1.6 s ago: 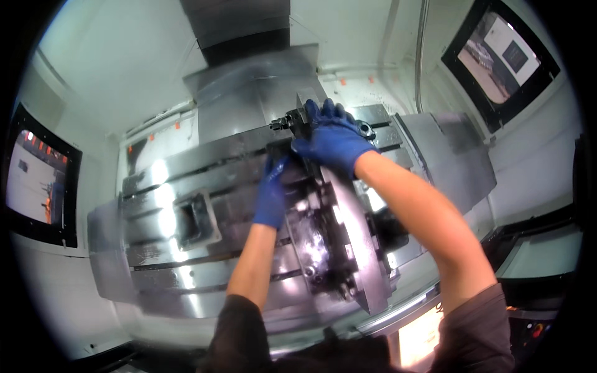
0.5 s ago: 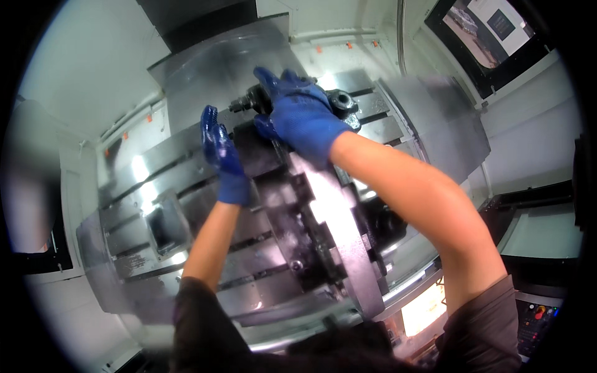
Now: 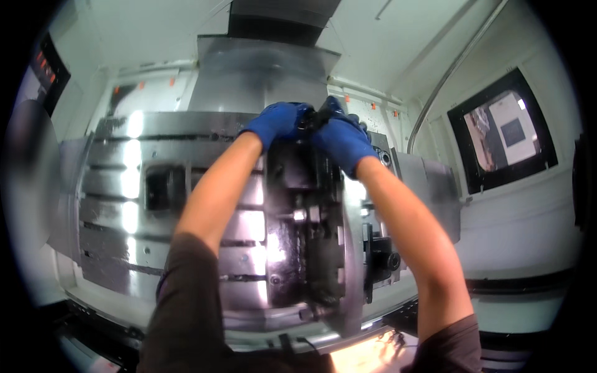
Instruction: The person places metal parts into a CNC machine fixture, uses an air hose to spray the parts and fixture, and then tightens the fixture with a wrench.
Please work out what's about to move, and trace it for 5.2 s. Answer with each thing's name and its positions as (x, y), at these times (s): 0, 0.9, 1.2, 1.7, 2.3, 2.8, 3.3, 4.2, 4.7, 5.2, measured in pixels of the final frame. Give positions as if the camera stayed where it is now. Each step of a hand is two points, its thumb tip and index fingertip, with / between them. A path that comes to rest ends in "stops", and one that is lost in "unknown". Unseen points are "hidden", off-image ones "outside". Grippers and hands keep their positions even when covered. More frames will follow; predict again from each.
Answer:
dark flanged metal housing: (165, 188) (165, 188) (165, 188) (165, 188) (165, 188) (165, 188) (165, 188) (206, 237) (232, 273) (262, 302)
steel clamp nut: (304, 116) (302, 120) (298, 123) (299, 122) (297, 124) (300, 124) (303, 122) (305, 129) stops
left hand: (308, 129)/(312, 111) (317, 117)/(316, 125) (312, 115)/(316, 121) (297, 122)/(302, 111) (296, 129)/(299, 113) (300, 128)/(295, 128) (301, 117)/(302, 118) (184, 225)/(180, 208) (215, 295)/(200, 261) (236, 282)/(240, 255)
right hand: (316, 134)/(329, 104) (321, 118)/(324, 109) (322, 117)/(321, 113) (320, 118)/(320, 114) (322, 120)/(322, 116) (321, 114)/(335, 95) (320, 123)/(320, 115) (202, 247)/(184, 242) (227, 267)/(228, 230) (259, 309)/(264, 252)

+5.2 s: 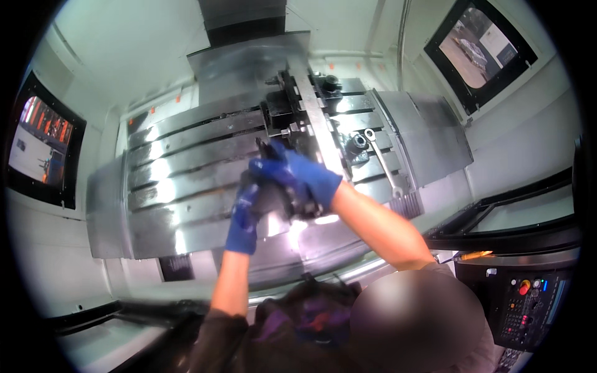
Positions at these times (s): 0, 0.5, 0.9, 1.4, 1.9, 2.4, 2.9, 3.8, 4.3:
dark flanged metal housing: (271, 193) (291, 182) (298, 185) (299, 187) (300, 184) (302, 175) (304, 165) (284, 174) (284, 174)
steel clamp nut: hidden hidden hidden hidden hidden hidden (322, 202) (326, 190) (317, 198)
left hand: (253, 187)/(255, 174) (275, 172)/(276, 165) (275, 169)/(282, 164) (283, 169)/(288, 165) (287, 167)/(293, 165) (289, 165)/(283, 156) (326, 218)/(309, 197) (326, 190)/(331, 187) (318, 199)/(315, 196)
right hand: (256, 170)/(261, 147) (301, 152)/(310, 122) (302, 152)/(315, 116) (296, 154)/(312, 114) (300, 153)/(313, 114) (306, 153)/(311, 117) (316, 147)/(313, 126) (323, 206)/(306, 180) (324, 201)/(309, 172)

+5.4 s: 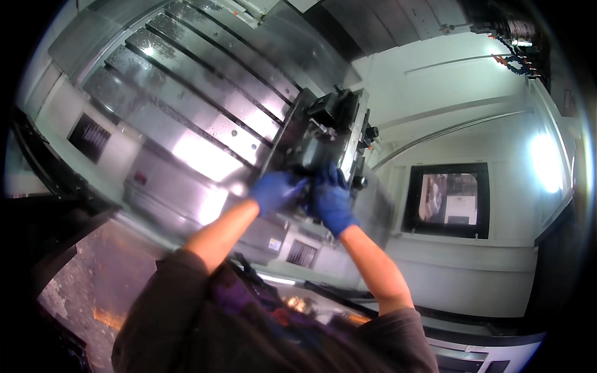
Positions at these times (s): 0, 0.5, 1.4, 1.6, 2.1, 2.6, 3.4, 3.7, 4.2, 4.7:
left hand: (305, 187)/(302, 184) (302, 194)/(306, 183) (308, 189)/(299, 185) (299, 195)/(295, 196) (303, 193)/(299, 191) (294, 198)/(291, 191) (298, 189)/(292, 183) (325, 140)/(321, 125) (323, 136)/(325, 140) (313, 126)/(314, 131)
right hand: (302, 200)/(313, 171) (298, 202)/(313, 171) (310, 188)/(314, 173) (307, 191)/(314, 174) (315, 187)/(317, 172) (321, 197)/(329, 172) (350, 203)/(364, 188) (345, 166)/(360, 150) (336, 152)/(352, 135) (326, 135)/(326, 124)

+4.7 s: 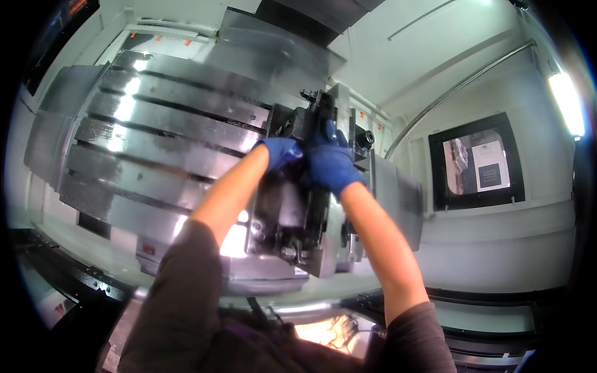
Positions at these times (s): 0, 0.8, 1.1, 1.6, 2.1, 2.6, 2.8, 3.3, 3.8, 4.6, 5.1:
left hand: (295, 152)/(298, 156) (295, 168)/(292, 161) (292, 169)/(291, 161) (291, 160)/(291, 159) (291, 164)/(287, 157) (289, 156)/(285, 152) (293, 159)/(291, 158) (294, 159)/(291, 155) (292, 162)/(290, 161) (287, 159)/(285, 158) (284, 161)/(279, 157)
right hand: (309, 163)/(306, 147) (313, 164)/(315, 152) (309, 164)/(310, 150) (307, 165)/(307, 150) (307, 163)/(309, 152) (310, 165)/(307, 154) (310, 159)/(308, 150) (307, 162)/(304, 150) (304, 158)/(303, 151) (383, 196)/(390, 186) (348, 255)/(349, 255)

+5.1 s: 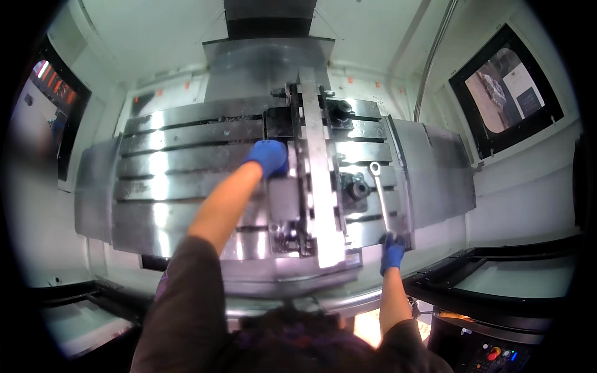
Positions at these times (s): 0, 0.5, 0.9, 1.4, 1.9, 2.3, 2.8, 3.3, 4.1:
silver combination wrench: (382, 200) (382, 200) (390, 206) (379, 288) outside (285, 254) (260, 219) (255, 247) (289, 264)
steel clamp nut: (286, 158) (274, 157) (281, 155) (289, 152) (289, 152) (289, 152) (289, 152) (289, 152) hidden
left hand: (281, 162)/(278, 159) (266, 163)/(258, 155) (235, 295)/(236, 300) (314, 295)/(319, 283) (346, 303)/(341, 295) (311, 257)/(287, 229) (319, 269)/(290, 235) (309, 272)/(289, 233) (334, 236)/(334, 209)
right hand: (388, 233)/(390, 233) (385, 239)/(388, 240) (379, 229)/(384, 227) (353, 287)/(346, 282) (413, 343)/(420, 317) (347, 147)/(331, 137) (266, 112)/(264, 116) (265, 154)/(264, 145) (309, 218)/(306, 199)

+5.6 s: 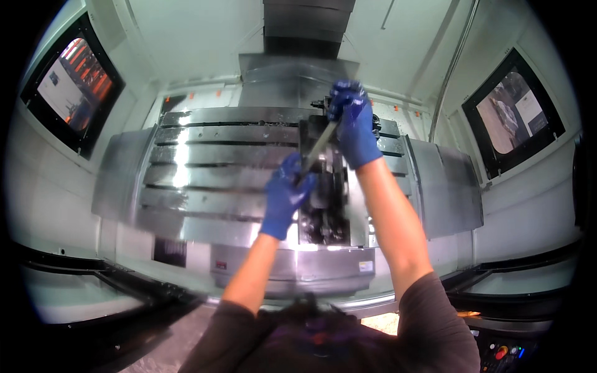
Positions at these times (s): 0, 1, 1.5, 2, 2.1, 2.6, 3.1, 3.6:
silver combination wrench: (321, 145) (318, 114) (330, 113) (333, 109) (330, 95) (328, 95) stops
left hand: (310, 180)/(300, 162) (322, 178)/(314, 158) (328, 174)/(327, 158) (336, 135)/(324, 111) (337, 108)/(326, 91) (338, 121)/(345, 122) (336, 124)/(339, 121) (319, 129)/(312, 117)
right hand: (338, 94)/(338, 82) (318, 66)/(312, 66) (327, 61)/(323, 62) (329, 81)/(325, 77) (327, 72)/(323, 72) (333, 99)/(333, 95) (325, 117)/(329, 115) (339, 54)/(331, 50)

